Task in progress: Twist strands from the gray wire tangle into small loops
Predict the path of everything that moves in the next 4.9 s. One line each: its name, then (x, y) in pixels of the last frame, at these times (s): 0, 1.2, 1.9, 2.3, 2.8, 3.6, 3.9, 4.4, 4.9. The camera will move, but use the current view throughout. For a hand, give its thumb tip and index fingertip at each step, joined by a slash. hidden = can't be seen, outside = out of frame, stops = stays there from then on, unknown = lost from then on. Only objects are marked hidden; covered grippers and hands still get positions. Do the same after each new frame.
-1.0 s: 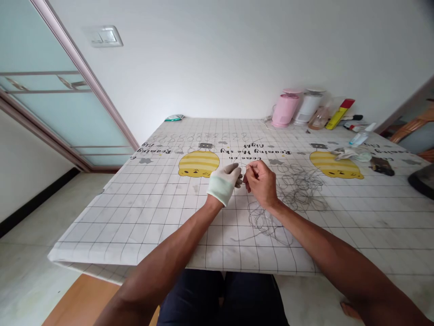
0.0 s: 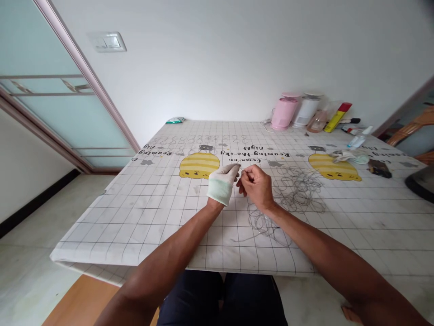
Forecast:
thin gray wire strand: (241, 169) (242, 169) (250, 194) (251, 201) (248, 176) (241, 170) (240, 170) (248, 165) (241, 165)
left hand: (238, 167)/(242, 168) (241, 171)/(241, 177) (250, 194)/(247, 199) (252, 201)/(248, 206) (243, 169)/(245, 179) (237, 173)/(239, 165) (235, 172)/(238, 167) (243, 169)/(240, 165) (242, 164)/(243, 164)
right hand: (240, 171)/(244, 178) (248, 164)/(239, 167) (257, 188)/(252, 191) (260, 200)/(255, 200) (258, 174)/(253, 175) (249, 169)/(244, 171) (248, 170)/(242, 172) (258, 156)/(252, 157) (245, 164)/(241, 170)

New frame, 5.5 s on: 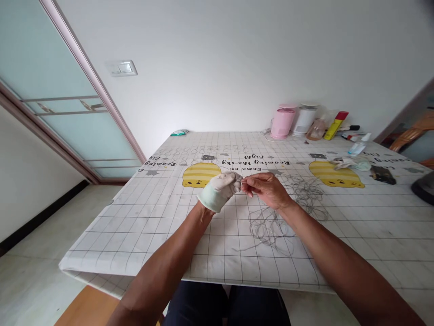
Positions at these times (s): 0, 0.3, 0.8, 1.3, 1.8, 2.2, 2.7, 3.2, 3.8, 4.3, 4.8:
left hand: (237, 175)/(238, 186) (236, 174)/(236, 181) (234, 177)/(235, 182) (234, 172)/(234, 177) (242, 178)/(243, 179) (238, 179)/(241, 177) (242, 182)/(245, 179) (240, 180)/(241, 179) (241, 179)/(244, 178) (246, 180)/(246, 182) (239, 177)/(239, 177)
right hand: (248, 180)/(243, 182) (252, 174)/(244, 178) (254, 171)/(247, 183) (247, 172)/(242, 177) (245, 183)/(241, 176) (247, 182)/(241, 175) (249, 181)/(240, 173) (247, 177)/(243, 168) (248, 181)/(238, 178) (249, 181)/(239, 179) (248, 174)/(245, 179)

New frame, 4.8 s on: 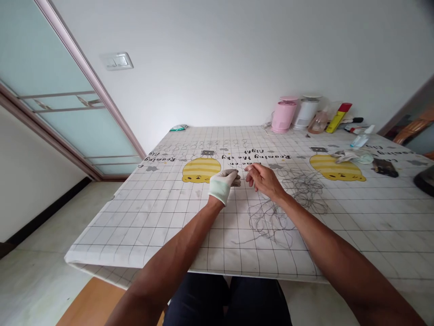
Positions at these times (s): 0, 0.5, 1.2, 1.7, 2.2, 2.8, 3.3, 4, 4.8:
thin gray wire strand: (243, 171) (246, 172) (226, 159) hidden hidden hidden hidden hidden hidden
thin gray wire strand: hidden hidden hidden hidden hidden (279, 163) (286, 153) (239, 170) (243, 172)
left hand: (238, 172)/(239, 172) (238, 173)/(241, 178) (243, 185)/(244, 191) (240, 184)/(241, 188) (232, 178)/(234, 185) (233, 179)/(235, 186) (231, 176)/(235, 181) (230, 167)/(234, 169) (237, 171)/(240, 173)
right hand: (247, 168)/(244, 174) (246, 169)/(251, 177) (226, 158)/(226, 158) (241, 157)/(244, 161) (290, 166)/(288, 167) (281, 166)/(280, 166) (288, 146)/(289, 146) (245, 166)/(248, 167) (247, 166)/(244, 169)

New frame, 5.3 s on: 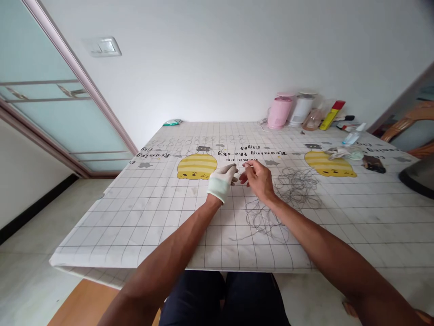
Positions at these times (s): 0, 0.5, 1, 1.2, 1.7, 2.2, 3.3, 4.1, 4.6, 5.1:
thin gray wire strand: (241, 167) (239, 170) (241, 177) (242, 178) (243, 180) (242, 179) (245, 187) (242, 204) (248, 200) (260, 162)
left hand: (235, 168)/(238, 166) (238, 173)/(238, 178) (241, 182)/(242, 186) (241, 183)/(243, 188) (242, 185)/(244, 189) (238, 183)/(240, 187) (244, 192)/(241, 195) (234, 213)/(235, 209) (244, 206)/(245, 208) (240, 165)/(242, 178)
right hand: (245, 164)/(243, 168) (240, 169)/(237, 171) (243, 167)/(243, 174) (244, 166)/(244, 173) (247, 164)/(246, 172) (245, 167)/(246, 175) (246, 178)/(244, 186) (249, 200)/(249, 205) (256, 192)/(254, 196) (269, 158)/(263, 158)

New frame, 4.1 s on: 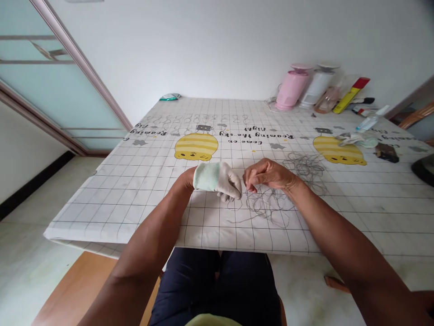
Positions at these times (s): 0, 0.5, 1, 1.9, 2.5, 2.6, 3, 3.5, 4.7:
thin gray wire strand: (243, 187) (250, 183) (267, 142) (251, 156) (247, 152) (248, 152) (247, 154) (245, 154) (247, 158)
left hand: (234, 196)/(235, 192) (246, 190)/(246, 191) (244, 144)/(245, 160) (246, 143)/(241, 153) (247, 146)/(244, 150) (247, 147)/(245, 150) (248, 151)/(246, 154) (245, 156)/(245, 157) (244, 157)/(247, 164)
right hand: (251, 183)/(251, 189) (260, 175)/(257, 179) (279, 136)/(271, 137) (258, 153)/(253, 157) (250, 147)/(247, 141) (251, 148)/(247, 141) (253, 157)/(243, 149) (252, 157)/(242, 158) (246, 151)/(250, 161)

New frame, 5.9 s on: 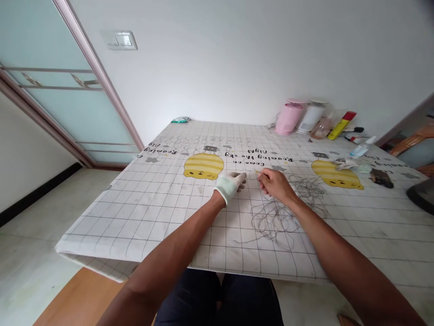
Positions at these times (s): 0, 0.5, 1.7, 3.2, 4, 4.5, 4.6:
thin gray wire strand: (255, 173) (243, 158) hidden hidden hidden hidden hidden
thin gray wire strand: hidden hidden (260, 183) (250, 176) stops
left hand: (247, 175)/(246, 180) (244, 180)/(244, 186) (235, 178)/(239, 182) (245, 173)/(251, 169) (245, 172)/(249, 168) (254, 179)/(252, 190) (253, 180)/(252, 191)
right hand: (257, 174)/(261, 181) (242, 154)/(243, 157) (267, 190)/(266, 190) (249, 178)/(250, 177) (243, 177)/(250, 179) (250, 173)/(247, 175) (253, 171)/(249, 175)

